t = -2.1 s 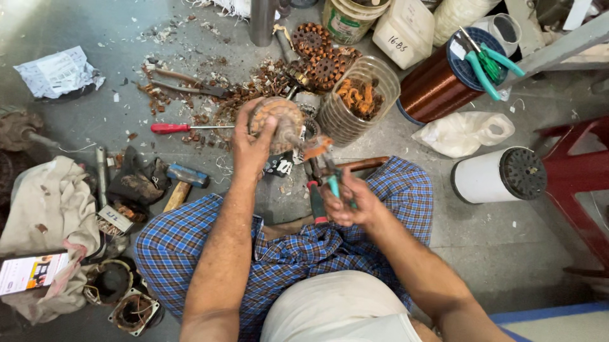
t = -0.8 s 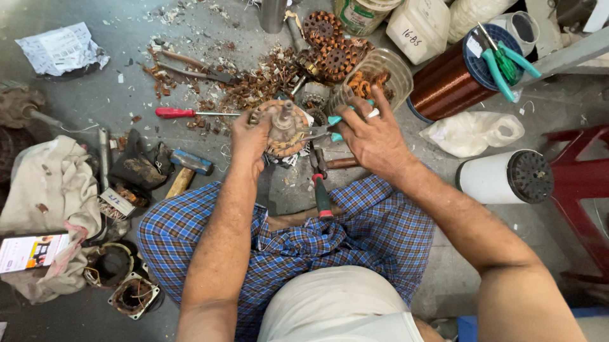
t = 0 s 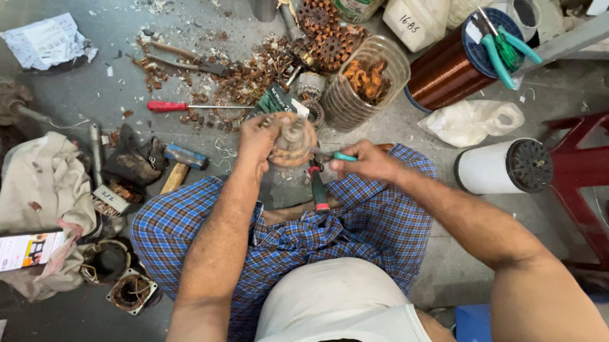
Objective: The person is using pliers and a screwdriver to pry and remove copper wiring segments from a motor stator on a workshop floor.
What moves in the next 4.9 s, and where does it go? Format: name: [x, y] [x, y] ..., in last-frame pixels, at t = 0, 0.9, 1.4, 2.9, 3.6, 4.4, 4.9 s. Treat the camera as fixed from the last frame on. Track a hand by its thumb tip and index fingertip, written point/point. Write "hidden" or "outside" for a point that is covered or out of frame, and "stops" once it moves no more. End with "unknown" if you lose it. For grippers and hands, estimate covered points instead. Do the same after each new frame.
round motor stator with shaft: [290, 140] [275, 125] [275, 123] [280, 122] [280, 125] [272, 123] [267, 115]
teal-handled pliers: [333, 157] [322, 147] [323, 144] [319, 138] [314, 143] [364, 124] [320, 152]
left hand: [282, 121]/[272, 116] [265, 115]/[245, 116] [265, 114]/[247, 115] [267, 114]/[235, 116] [274, 118]/[256, 114] [261, 102]/[255, 103] [252, 108]/[232, 115]
right hand: [331, 168]/[339, 171] [325, 164]/[331, 147] [327, 164]/[334, 147] [321, 157]/[329, 140] [316, 162]/[332, 151] [357, 151]/[346, 151] [326, 169]/[331, 175]

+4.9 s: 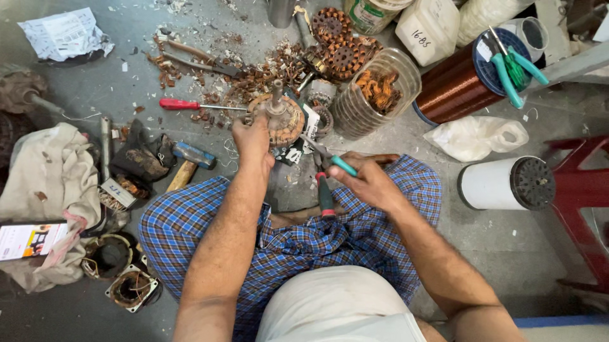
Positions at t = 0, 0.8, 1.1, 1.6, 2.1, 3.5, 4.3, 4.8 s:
round motor stator with shaft: [277, 119] [289, 113] [276, 115] [280, 117] [276, 116] [278, 121] [280, 119] [274, 117]
teal-handled pliers: [328, 158] [311, 175] [328, 164] [316, 152] [398, 120] [327, 137] [326, 138] [319, 140]
left hand: [264, 111]/[243, 116] [274, 108]/[253, 111] [260, 108]/[241, 109] [270, 108]/[250, 107] [265, 97]/[255, 103] [273, 113]/[247, 110] [271, 115]/[263, 116] [268, 112]/[251, 115]
right hand: [333, 174]/[337, 181] [327, 167]/[322, 193] [323, 182]/[320, 178] [311, 168]/[333, 163] [387, 131]/[383, 138] [346, 150]/[343, 135] [337, 161]/[345, 142] [320, 158]/[329, 143]

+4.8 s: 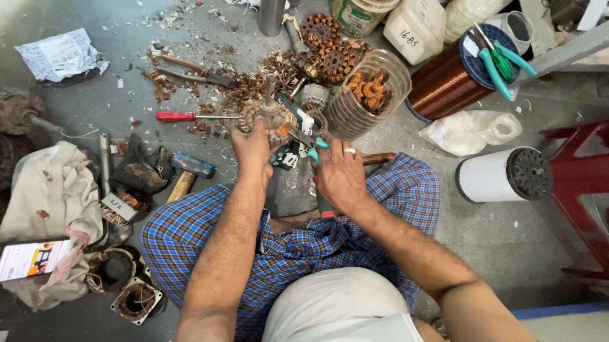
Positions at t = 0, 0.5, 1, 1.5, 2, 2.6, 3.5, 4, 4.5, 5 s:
round motor stator with shaft: [266, 123] [270, 120] [287, 119] [262, 119] [271, 118] [273, 125] [269, 131] [268, 128] [273, 128] [272, 124]
teal-handled pliers: [311, 143] [309, 143] [320, 163] [414, 106] [406, 103] [321, 140] [310, 152] [320, 148] [311, 148] [311, 148]
copper winding clump: [283, 131] [289, 129] [307, 139] hidden hidden hidden hidden hidden hidden hidden
left hand: [260, 119]/[244, 122] [263, 122]/[236, 125] [284, 112]/[269, 92] [256, 110]/[239, 101] [263, 116]/[240, 121] [263, 116]/[243, 116] [261, 122]/[231, 131] [259, 121]/[243, 123] [262, 119]/[245, 121] [265, 118]/[251, 116]
right hand: [313, 161]/[322, 146] [301, 163]/[322, 155] [339, 154]/[323, 178] [402, 123]/[403, 121] [420, 122]/[419, 115] [327, 166]/[338, 136] [325, 173]/[327, 159] [332, 165]/[335, 152] [314, 168]/[321, 155] [302, 163]/[321, 160]

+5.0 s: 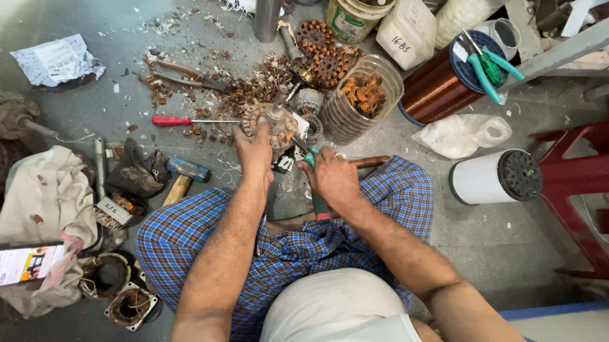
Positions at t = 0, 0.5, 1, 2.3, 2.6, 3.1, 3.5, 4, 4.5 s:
round motor stator with shaft: [269, 128] [274, 125] [275, 126] [270, 127] [269, 127] [273, 126] [273, 126] [304, 131] [287, 127]
teal-handled pliers: [307, 152] [378, 120] [402, 102] [328, 150] [316, 148] [313, 147] [314, 157] [324, 185] [323, 162]
copper winding clump: hidden hidden hidden [283, 130] [283, 131] [290, 131] [293, 137] [296, 144] [299, 151]
left hand: [262, 123]/[248, 121] [265, 121]/[243, 119] [265, 121]/[249, 124] [261, 122]/[237, 130] [262, 121]/[237, 129] [268, 119]/[250, 117] [268, 123]/[247, 113] [299, 134]/[295, 107] [280, 123]/[266, 110]
right hand: [299, 166]/[318, 164] [368, 133]/[364, 129] [409, 127]/[409, 113] [327, 167]/[334, 154] [321, 169]/[326, 154] [316, 166]/[323, 151] [309, 165]/[320, 180] [342, 179]/[333, 199] [324, 179]/[328, 181]

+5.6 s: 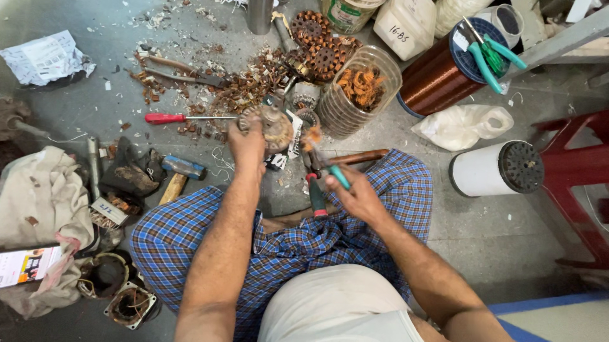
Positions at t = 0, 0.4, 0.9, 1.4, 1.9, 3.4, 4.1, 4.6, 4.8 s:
round motor stator with shaft: [266, 129] [266, 128] [265, 125] [265, 121] [266, 122] [285, 124] [288, 127] [275, 127] [274, 127]
teal-handled pliers: [330, 167] [398, 97] [371, 126] [316, 157] [314, 158] [312, 178] [315, 184] [331, 165] [322, 155]
copper winding clump: [311, 138] [392, 61] hidden hidden hidden hidden hidden hidden hidden
copper winding clump: hidden hidden hidden hidden hidden hidden [301, 153] [287, 137] [287, 138]
left hand: [255, 125]/[243, 122] [256, 122]/[232, 128] [257, 117]/[245, 113] [255, 112]/[230, 113] [258, 115]/[234, 109] [276, 120]/[249, 111] [274, 126]/[257, 114] [263, 119]/[243, 125] [264, 119]/[241, 124]
right hand: [327, 179]/[330, 187] [395, 115]/[403, 117] [366, 143]/[368, 138] [317, 170]/[319, 177] [314, 167]/[317, 177] [318, 168]/[315, 192] [326, 175]/[327, 202] [326, 181]/[321, 176] [323, 174]/[330, 159]

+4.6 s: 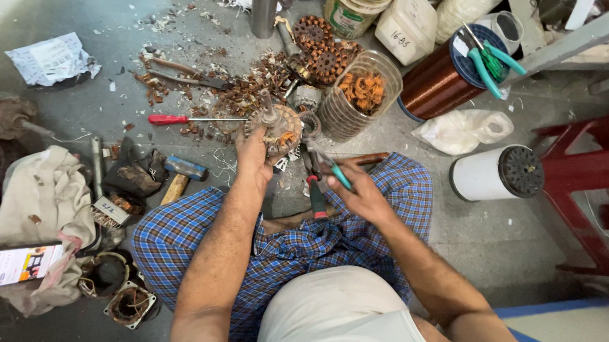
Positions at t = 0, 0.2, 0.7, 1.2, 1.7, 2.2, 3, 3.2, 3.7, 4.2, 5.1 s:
round motor stator with shaft: [274, 129] [273, 129] [274, 127] [268, 122] [260, 117] [259, 120] [258, 129] [257, 131] [259, 129] [255, 127] [250, 121]
teal-handled pliers: [330, 166] [321, 157] [311, 162] [405, 78] [345, 125] [308, 139] [305, 145] [304, 142] [305, 142] [301, 152] [307, 158]
copper winding clump: [286, 139] [287, 139] [297, 135] [395, 48] hidden hidden hidden hidden hidden hidden hidden
left hand: [262, 121]/[242, 127] [263, 121]/[240, 126] [263, 121]/[241, 124] [261, 120]/[238, 123] [244, 111]/[241, 113] [243, 109]/[228, 118] [244, 120]/[223, 126] [243, 120]/[224, 126] [245, 120]/[223, 129] [240, 120]/[219, 121] [235, 115]/[222, 121]
right hand: [325, 183]/[320, 178] [321, 175]/[328, 161] [314, 164]/[318, 188] [400, 96]/[399, 93] [349, 136]/[347, 125] [316, 176]/[321, 138] [319, 162]/[320, 152] [323, 154]/[324, 146] [323, 152]/[324, 145] [304, 170]/[310, 162] [305, 169]/[305, 174]

